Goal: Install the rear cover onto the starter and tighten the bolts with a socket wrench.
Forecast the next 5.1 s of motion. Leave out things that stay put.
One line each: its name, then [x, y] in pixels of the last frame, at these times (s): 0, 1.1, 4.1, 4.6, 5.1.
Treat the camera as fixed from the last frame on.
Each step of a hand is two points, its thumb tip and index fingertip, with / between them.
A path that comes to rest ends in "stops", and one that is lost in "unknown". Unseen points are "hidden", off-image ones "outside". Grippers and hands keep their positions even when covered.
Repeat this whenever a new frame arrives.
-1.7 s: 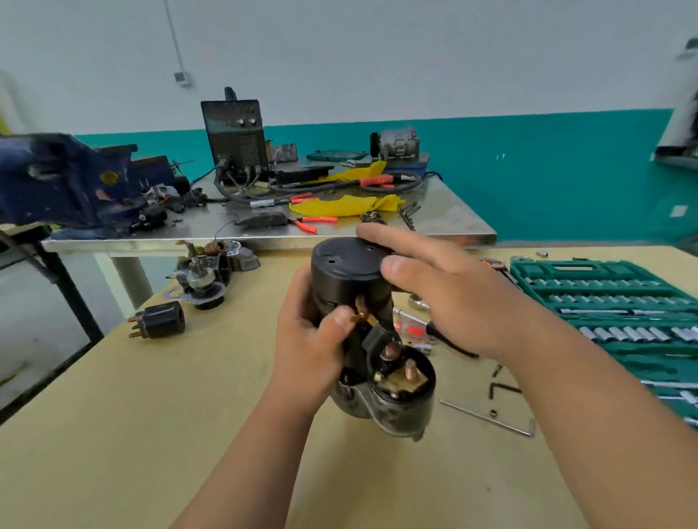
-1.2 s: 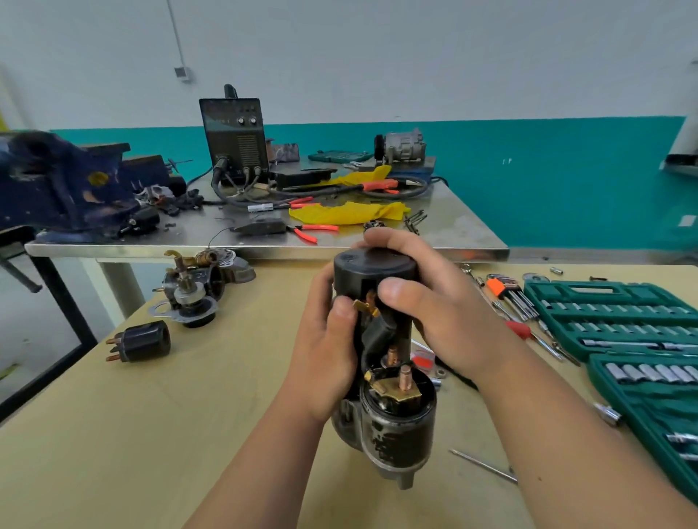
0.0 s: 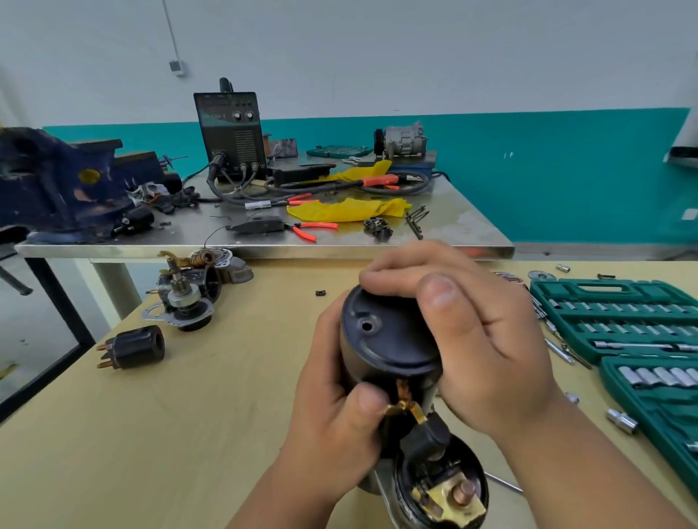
starter motor: [414, 436] [403, 439] [376, 351] [366, 352] [371, 355]
black round rear cover: [390, 333] [390, 335] [372, 264] [372, 274] [373, 278]
left hand: [380, 356]/[379, 286] [360, 355]/[375, 288] [352, 265]/[369, 239] [365, 266]/[384, 280] [361, 270]/[383, 255]
right hand: [422, 268]/[365, 271] [421, 266]/[355, 284] [378, 257]/[353, 236] [379, 266]/[357, 243] [377, 266]/[362, 242]

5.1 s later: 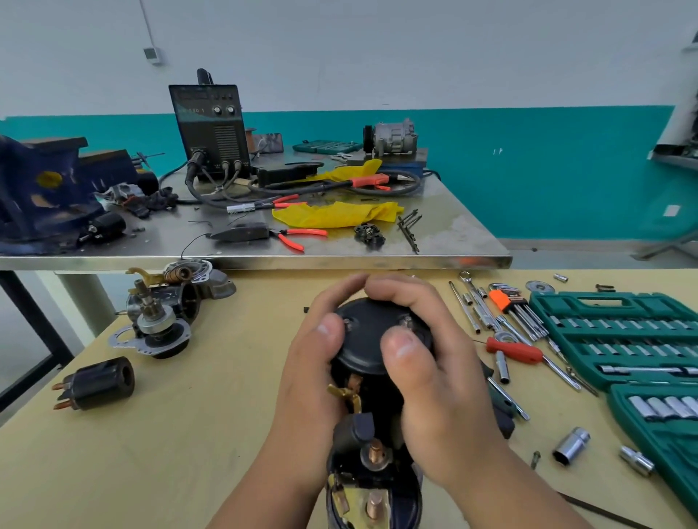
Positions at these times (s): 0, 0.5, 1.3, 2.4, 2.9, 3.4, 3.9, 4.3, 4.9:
starter motor: [373, 436] [378, 426] [309, 461] [273, 498] [288, 496] [301, 495] [297, 525] outside outside
black round rear cover: [373, 334] [377, 312] [313, 335] [257, 367] [282, 364] [305, 361] [298, 380] [300, 391] [303, 398]
small metal nut: hidden outside outside hidden hidden outside [326, 362] [327, 379] [334, 385]
left hand: [357, 321]/[383, 300] [336, 292]/[389, 290] [274, 294]/[334, 340] [230, 316]/[248, 447] unknown
right hand: [379, 327]/[358, 289] [448, 320]/[427, 329] [501, 458]/[497, 465] [508, 525]/outside [470, 474]/[452, 485] outside [322, 372]/[301, 349] [330, 377]/[315, 397] [318, 364]/[330, 387]

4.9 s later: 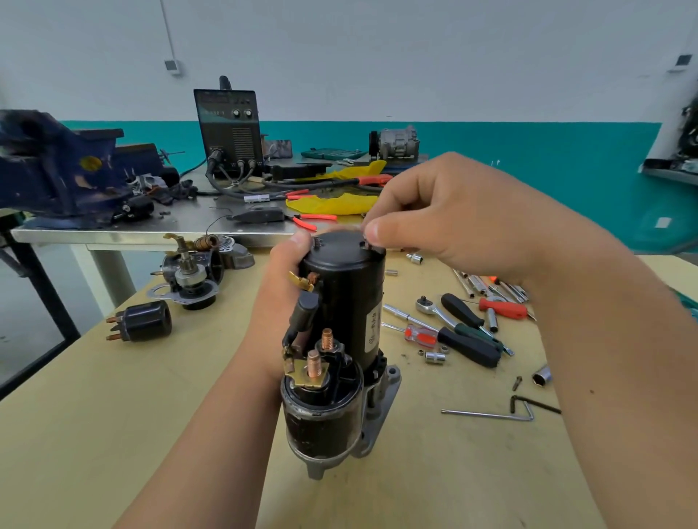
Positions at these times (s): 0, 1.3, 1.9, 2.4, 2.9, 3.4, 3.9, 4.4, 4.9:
starter motor: [336, 351] [341, 356] [349, 357] [344, 352] [339, 351] [355, 351] [396, 357] [373, 433] [332, 411]
black round rear cover: [341, 255] [348, 258] [358, 257] [350, 256] [344, 249] [362, 250] [431, 261] [446, 372] [419, 386]
left hand: [313, 222]/[354, 279] [310, 228]/[337, 254] [332, 226]/[381, 270] [337, 228]/[368, 279] [322, 223]/[372, 263] [341, 235]/[392, 247] [402, 231]/[414, 265] [461, 344]/[454, 320] [446, 385]/[431, 352]
right hand: [354, 225]/[361, 243] [350, 227]/[393, 242] [364, 229]/[375, 252] [348, 227]/[387, 247] [362, 223]/[356, 243] [357, 217]/[397, 239] [434, 231]/[472, 269] [520, 321]/[512, 318] [495, 318]/[494, 309]

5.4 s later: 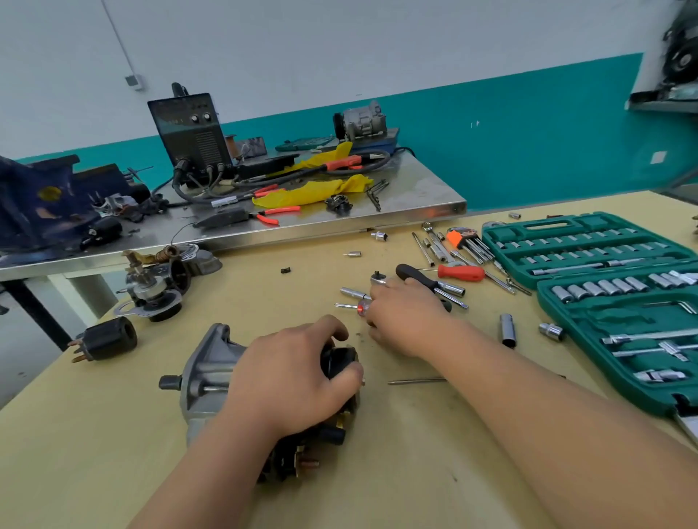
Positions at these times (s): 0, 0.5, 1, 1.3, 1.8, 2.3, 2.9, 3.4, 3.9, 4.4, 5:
starter motor: [260, 406] [252, 415] [240, 424] [240, 423] [246, 419] stops
black round rear cover: [344, 365] [340, 378] [332, 382] [331, 384] [337, 401] stops
small metal nut: [383, 319] [361, 315] [346, 359] [348, 366] [352, 379] [354, 392] [350, 391] [353, 391] hidden hidden hidden
left hand: [359, 364]/[354, 324] [349, 384]/[337, 360] [344, 386]/[329, 365] [342, 387]/[330, 365] [336, 361]/[332, 365] [326, 355]/[328, 362] [328, 351]/[330, 360] [328, 351]/[329, 361] [332, 348]/[332, 358] [328, 350]/[331, 360] [326, 351]/[328, 360]
right hand: [369, 316]/[368, 312] [355, 322]/[351, 325] [351, 349]/[346, 375] [353, 364]/[336, 360] [356, 385]/[348, 377] [354, 398]/[346, 390] [350, 392]/[345, 393] [349, 394]/[346, 392] [351, 369]/[356, 401] [349, 371]/[357, 406] [346, 373]/[350, 395]

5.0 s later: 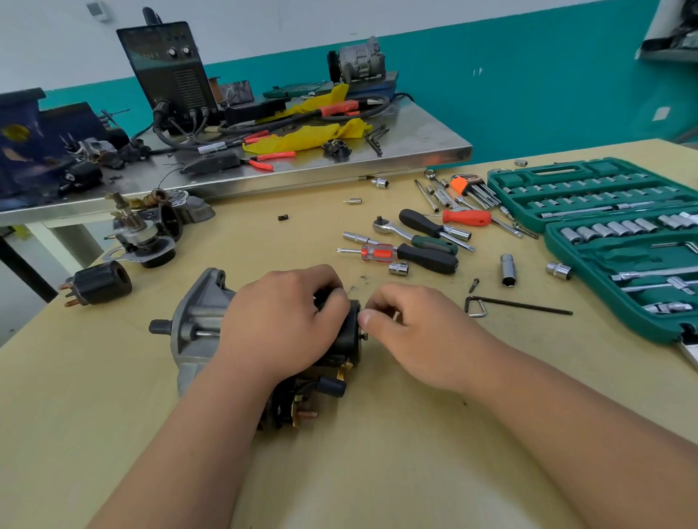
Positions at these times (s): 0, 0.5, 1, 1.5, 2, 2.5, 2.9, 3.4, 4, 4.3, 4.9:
starter motor: [253, 349] [253, 350] [249, 350] [217, 348] [193, 350] [194, 350] [195, 349] [193, 350] [197, 352] [188, 348] [178, 349]
black round rear cover: [349, 335] [348, 335] [346, 332] [312, 330] [290, 327] [289, 327] [290, 326] [289, 327] [291, 320] [290, 329] hidden
black-handled socket driver: [402, 251] [402, 251] [402, 251] [422, 288] [408, 303] [399, 300] [406, 294] [406, 294] [404, 301] [400, 312] [388, 312]
green-handled ratchet wrench: [414, 238] [414, 238] [414, 238] [414, 238] [414, 238] [414, 238] [414, 238] [414, 238] [414, 238] [414, 238] [432, 219]
left hand: [335, 285]/[336, 296] [333, 286]/[335, 296] [339, 282]/[332, 294] [318, 287]/[294, 294] [293, 279]/[270, 292] [284, 277]/[271, 293] [284, 277]/[272, 291] [283, 278]/[271, 292] [321, 325]/[300, 292] [323, 326]/[333, 309] [321, 309]/[321, 310]
right hand: [356, 307]/[360, 329] [351, 309]/[365, 337] [418, 244]/[425, 231] [463, 287]/[449, 290] [448, 298]/[436, 298] [437, 307]/[424, 293] [444, 297]/[432, 281] [443, 298]/[432, 283] [451, 289]/[442, 280] [443, 278]/[444, 319] [433, 200]/[448, 212]

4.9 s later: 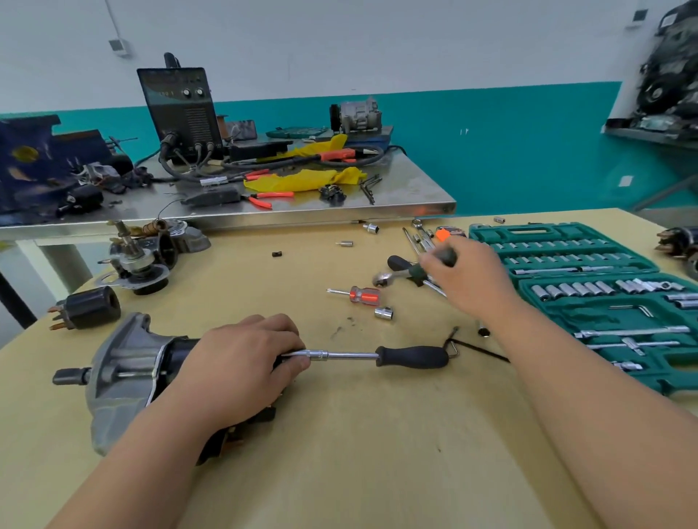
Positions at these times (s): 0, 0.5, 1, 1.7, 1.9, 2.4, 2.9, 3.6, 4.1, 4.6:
starter motor: [169, 382] [167, 386] [161, 393] [162, 394] [155, 397] [155, 395] [143, 396] [133, 391] [128, 395] [127, 391]
black-handled socket driver: [373, 356] [372, 354] [374, 364] [376, 377] [375, 386] [372, 374] [360, 378] [356, 377] [347, 365] [347, 368]
green-handled ratchet wrench: [417, 269] [495, 309] [498, 312] [470, 334] [474, 337] [469, 317] [468, 316] [453, 313] [426, 308] [431, 307]
left hand: [310, 349]/[309, 350] [307, 352]/[301, 358] [298, 369]/[295, 375] [300, 373]/[295, 376] [299, 374]/[295, 375] [294, 373]/[288, 375] [280, 376]/[275, 379] [275, 379]/[267, 388] [277, 364]/[265, 370] [279, 372]/[277, 366]
right hand: [418, 253]/[431, 264] [496, 237]/[494, 270] [517, 223]/[486, 262] [457, 272]/[447, 296] [471, 281]/[433, 300] [478, 272]/[465, 328] [486, 272]/[460, 331] [467, 275]/[434, 328] [432, 373]/[418, 363] [419, 355]/[412, 364]

